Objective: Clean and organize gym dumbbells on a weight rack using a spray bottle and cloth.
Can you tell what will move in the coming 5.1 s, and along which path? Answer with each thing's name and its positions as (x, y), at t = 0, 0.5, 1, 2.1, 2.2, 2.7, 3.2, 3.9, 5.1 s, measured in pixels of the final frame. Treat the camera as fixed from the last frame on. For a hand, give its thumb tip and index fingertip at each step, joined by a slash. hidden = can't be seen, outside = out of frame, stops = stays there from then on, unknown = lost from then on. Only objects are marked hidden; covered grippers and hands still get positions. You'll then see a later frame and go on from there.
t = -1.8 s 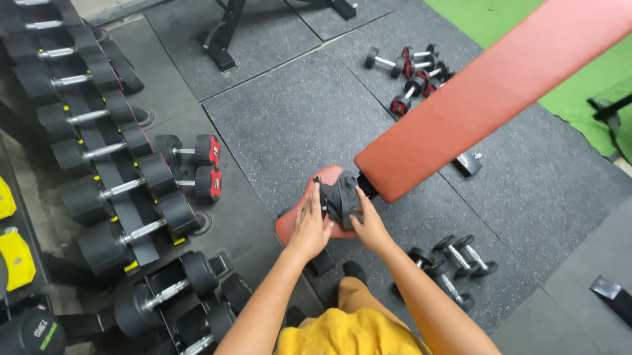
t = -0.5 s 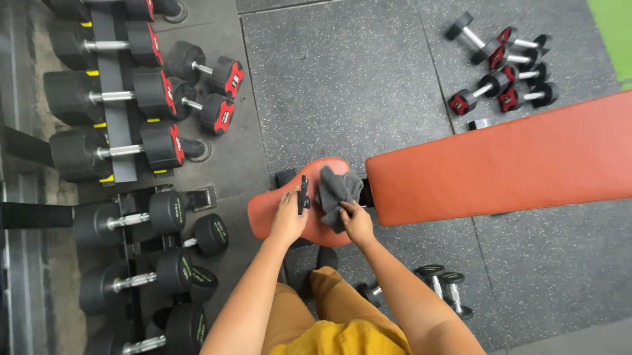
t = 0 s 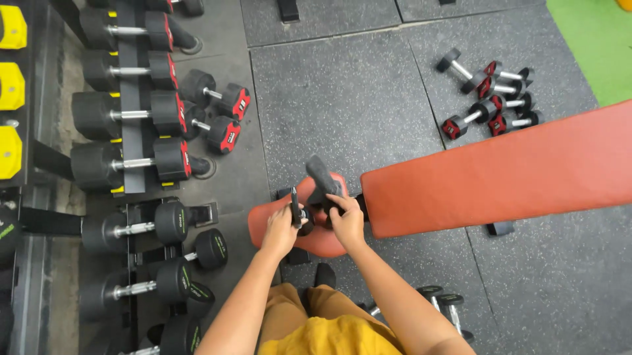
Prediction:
black spray bottle: (301, 215) (246, 277) outside outside outside outside outside outside outside
dark grey cloth: (325, 184) (283, 244) (166, 332) outside outside outside outside outside outside
left hand: (304, 220)/(299, 206) (251, 281)/(243, 262) outside outside outside outside outside outside outside
right hand: (332, 210)/(329, 195) (289, 235)/(278, 226) (188, 328)/(178, 331) outside outside outside outside outside outside

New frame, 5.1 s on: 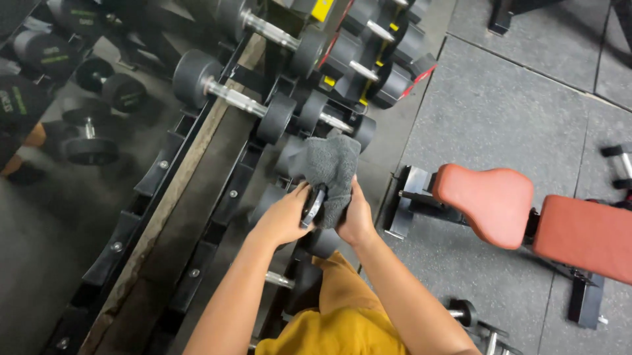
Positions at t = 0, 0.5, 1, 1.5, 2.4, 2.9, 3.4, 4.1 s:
black spray bottle: (309, 215) (264, 202) (231, 190) (223, 173) (229, 167) (219, 168) (218, 177) (223, 190)
dark grey cloth: (331, 174) (330, 149) (258, 102) (246, 113) (206, 89) (186, 95) (247, 82) (219, 131)
left hand: (312, 224)/(309, 184) (276, 187)/(264, 157) (240, 180)/(224, 146) (233, 172)/(212, 140) (237, 171)/(218, 136) (232, 168)/(217, 133) (227, 174)/(208, 139) (233, 180)/(213, 146)
right hand: (353, 175)/(330, 170) (357, 140)/(332, 136) (231, 124)/(231, 95) (235, 122)/(249, 131) (191, 73)/(203, 79) (199, 114)/(183, 92) (264, 75)/(278, 94) (212, 141)/(216, 126)

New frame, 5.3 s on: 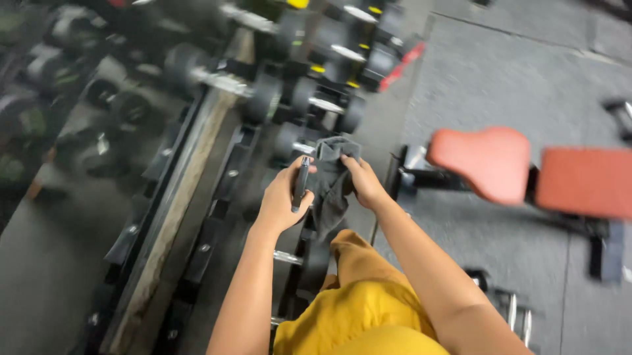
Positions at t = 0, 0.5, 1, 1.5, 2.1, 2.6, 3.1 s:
black spray bottle: (299, 192) (389, 199) (498, 191) (553, 162) (536, 119) (532, 115) (519, 154)
dark grey cloth: (333, 179) (405, 193) (510, 193) (560, 204) (542, 141) (488, 216) (488, 216)
left hand: (308, 191)/(309, 158) (405, 202)/(405, 170) (516, 193)/(512, 163) (569, 166)/(563, 139) (550, 123)/(555, 97) (534, 126)/(542, 97) (489, 168)/(491, 138)
right hand: (345, 157)/(335, 156) (412, 193)/(406, 185) (518, 198)/(510, 188) (571, 204)/(565, 200) (530, 152)/(533, 149) (512, 128)/(538, 126) (479, 177)/(481, 180)

